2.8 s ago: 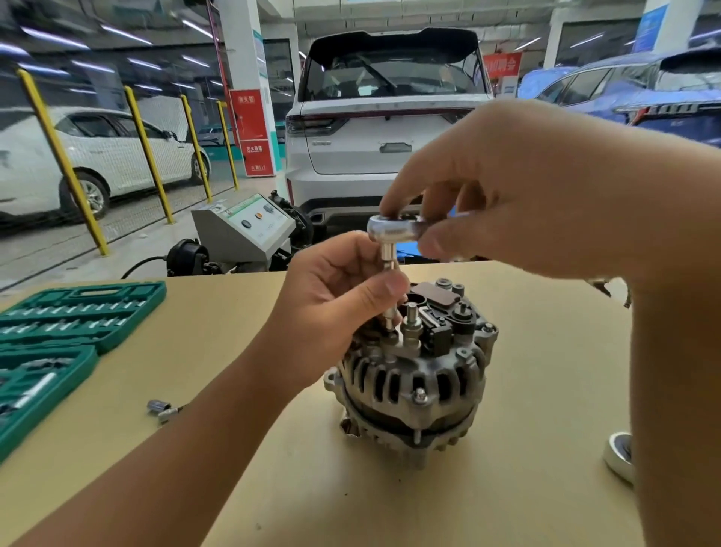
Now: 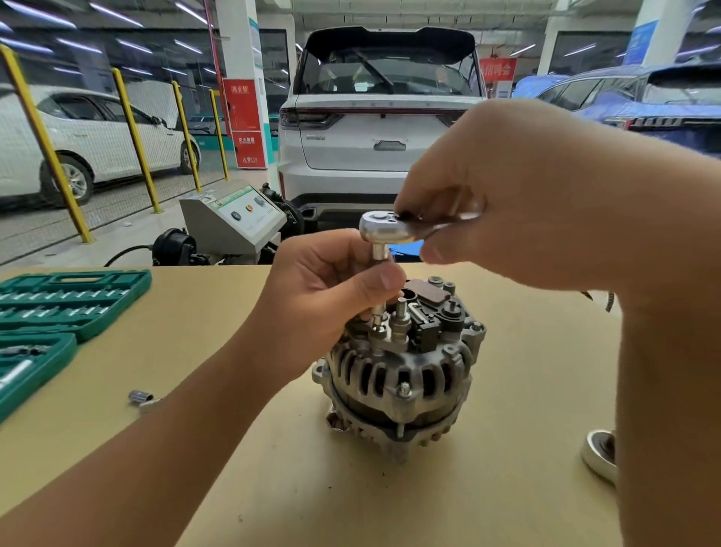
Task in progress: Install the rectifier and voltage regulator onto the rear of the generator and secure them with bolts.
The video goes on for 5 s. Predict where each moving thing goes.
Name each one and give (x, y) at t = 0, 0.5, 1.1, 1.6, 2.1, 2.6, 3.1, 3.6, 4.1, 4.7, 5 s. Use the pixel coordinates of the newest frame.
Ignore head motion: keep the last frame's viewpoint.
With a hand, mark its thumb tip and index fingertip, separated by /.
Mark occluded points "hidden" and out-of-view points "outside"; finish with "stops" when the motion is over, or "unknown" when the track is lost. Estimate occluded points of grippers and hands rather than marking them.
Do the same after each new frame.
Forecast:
small ratchet wrench with extension and bit: (394, 230) (392, 228) (388, 223) (394, 229) (379, 225) (395, 232) (387, 225) (389, 229) (386, 224) (393, 225) (397, 227)
left hand: (397, 275)/(403, 277) (395, 280)/(400, 276) (397, 267)/(394, 273) (400, 268)/(395, 273) (394, 267)/(387, 275) (400, 261)/(394, 272) (397, 263)/(389, 261) (395, 263)/(391, 256) (391, 263)/(390, 256) (395, 264)/(395, 261) (401, 263)/(398, 270)

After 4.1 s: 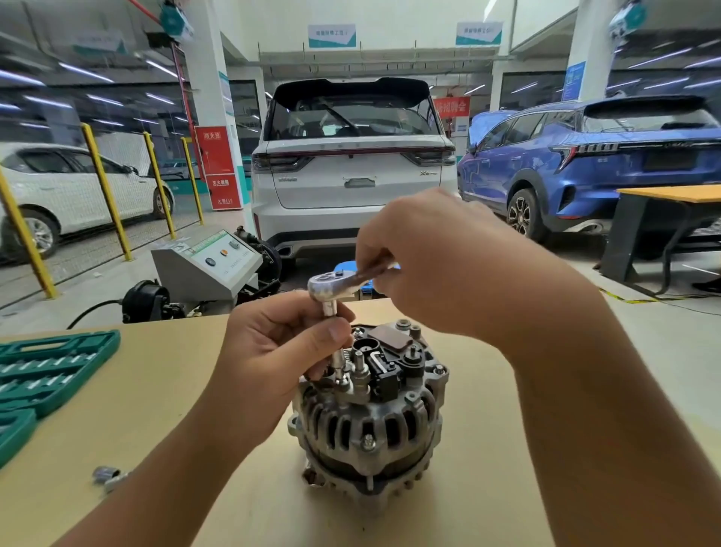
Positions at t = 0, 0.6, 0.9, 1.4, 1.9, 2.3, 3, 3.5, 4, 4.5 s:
small ratchet wrench with extension and bit: (340, 285) (346, 287) (349, 289) (352, 292) (351, 289) (353, 292) (348, 291) (352, 287) (355, 288) (359, 290)
left hand: (344, 325)/(347, 313) (349, 325)/(352, 317) (354, 324)/(355, 327) (357, 327)/(356, 329) (353, 330)/(353, 329) (360, 324)/(352, 331) (354, 317)/(350, 317) (354, 326)/(352, 329) (356, 322)/(357, 321) (361, 326)/(363, 324)
right hand: (383, 273)/(356, 276) (353, 288)/(352, 284) (357, 291)/(357, 286) (359, 308)/(368, 300) (368, 284)/(369, 285) (369, 319)/(372, 295) (367, 331)/(365, 286) (391, 282)/(382, 279) (351, 301)/(391, 287) (368, 295)/(339, 268)

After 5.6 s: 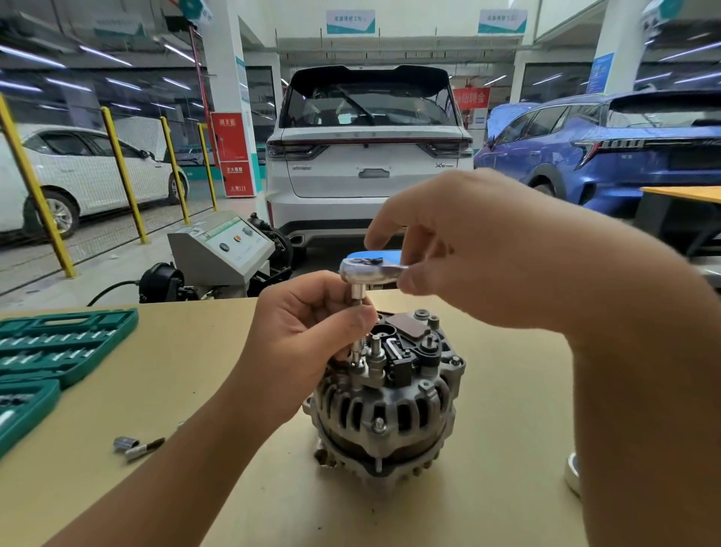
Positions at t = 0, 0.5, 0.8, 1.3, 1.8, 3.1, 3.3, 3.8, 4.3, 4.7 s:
right hand: (394, 270)/(355, 241) (387, 285)/(352, 249) (403, 278)/(361, 247) (394, 296)/(371, 255) (376, 289)/(392, 284) (394, 273)/(373, 275) (373, 285)/(343, 260) (380, 279)/(324, 244) (395, 264)/(355, 262) (385, 277)/(366, 266)

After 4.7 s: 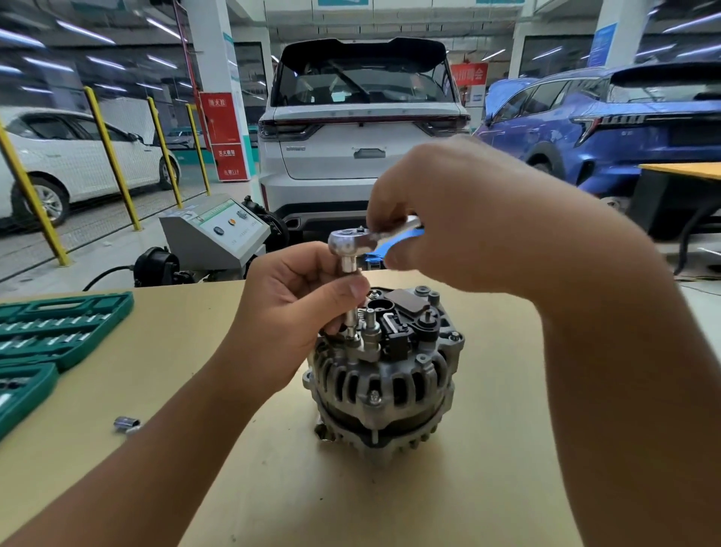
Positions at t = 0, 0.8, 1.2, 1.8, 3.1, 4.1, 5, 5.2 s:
small ratchet wrench with extension and bit: (359, 242) (364, 249) (365, 247) (362, 246) (372, 227) (363, 247) (369, 244) (371, 243)
left hand: (366, 287)/(361, 285) (373, 286)/(366, 284) (366, 282)/(368, 284) (363, 287)/(366, 287) (349, 280)/(364, 272) (351, 331)/(355, 321) (359, 334)/(355, 333) (358, 334)/(355, 332)
right hand: (383, 249)/(362, 238) (376, 271)/(385, 260) (382, 259)/(387, 256) (359, 266)/(378, 263) (381, 248)/(374, 232) (364, 263)/(360, 245) (374, 261)/(352, 236) (387, 257)/(346, 227)

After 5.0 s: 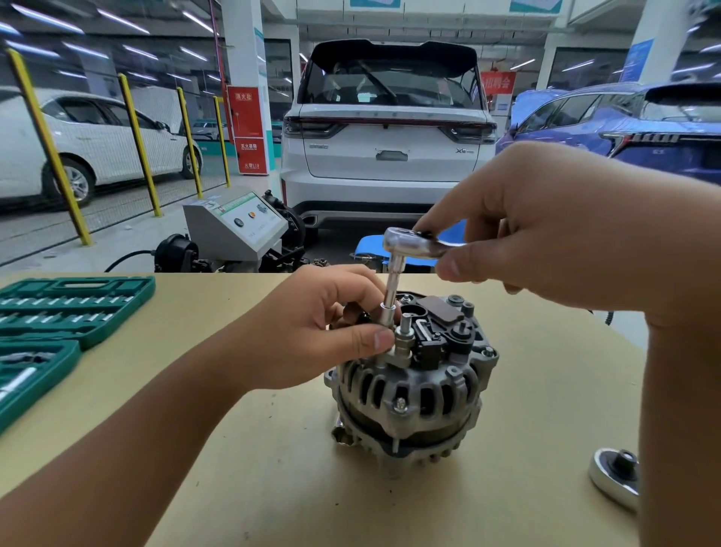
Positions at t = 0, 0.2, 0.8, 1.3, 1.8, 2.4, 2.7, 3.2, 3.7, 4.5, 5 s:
small ratchet wrench with extension and bit: (412, 247) (413, 246) (405, 246) (401, 253) (404, 251) (409, 252) (402, 249) (408, 252) (405, 248) (396, 246) (406, 254)
left hand: (392, 339)/(388, 338) (391, 339)/(387, 337) (396, 341)/(385, 338) (408, 299)/(395, 309) (402, 298)/(399, 301) (414, 303)/(407, 276) (412, 306)/(401, 288) (403, 295)/(406, 270) (404, 289)/(413, 275) (391, 285)/(402, 272) (392, 285)/(396, 281)
right hand: (419, 266)/(396, 238) (430, 262)/(390, 227) (422, 249)/(377, 213) (403, 262)/(374, 243) (429, 254)/(392, 241) (416, 272)/(420, 266) (417, 251)/(409, 257) (410, 275)/(415, 264) (420, 254)/(408, 254) (400, 260)/(403, 256) (407, 276)/(416, 258)

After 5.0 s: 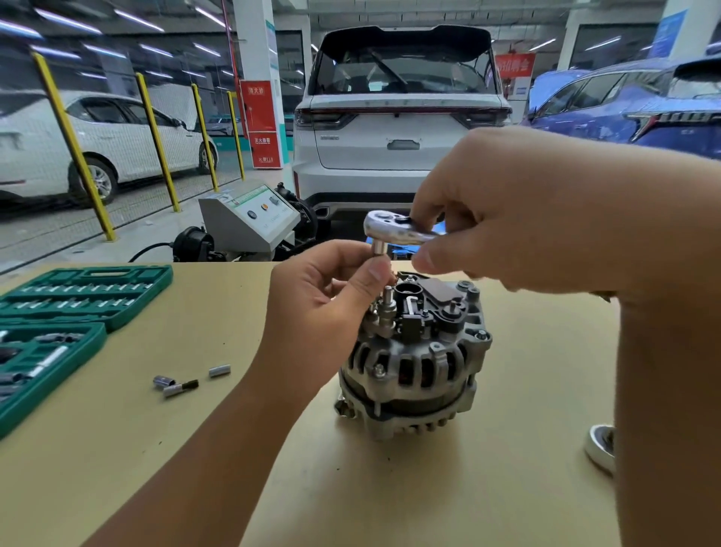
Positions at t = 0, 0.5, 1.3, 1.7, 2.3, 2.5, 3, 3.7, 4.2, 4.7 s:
small ratchet wrench with extension and bit: (397, 231) (426, 201) (442, 223) (438, 225) (431, 227) (437, 189) (418, 215) (401, 232) (408, 237) (407, 230)
left hand: (385, 262)/(389, 258) (434, 330)/(383, 245) (418, 316)/(417, 310) (412, 314)/(410, 312) (369, 311)/(381, 284) (355, 321)/(384, 297) (364, 322)/(379, 304) (369, 314)/(379, 301) (366, 318)/(375, 310) (364, 320)/(374, 310)
right hand: (396, 251)/(406, 235) (433, 215)/(444, 216) (490, 239)/(452, 235) (469, 236)/(450, 233) (452, 235)/(446, 233) (460, 203)/(452, 199) (446, 227)/(433, 227) (418, 240)/(412, 238) (419, 244)/(417, 241) (422, 232)/(422, 235)

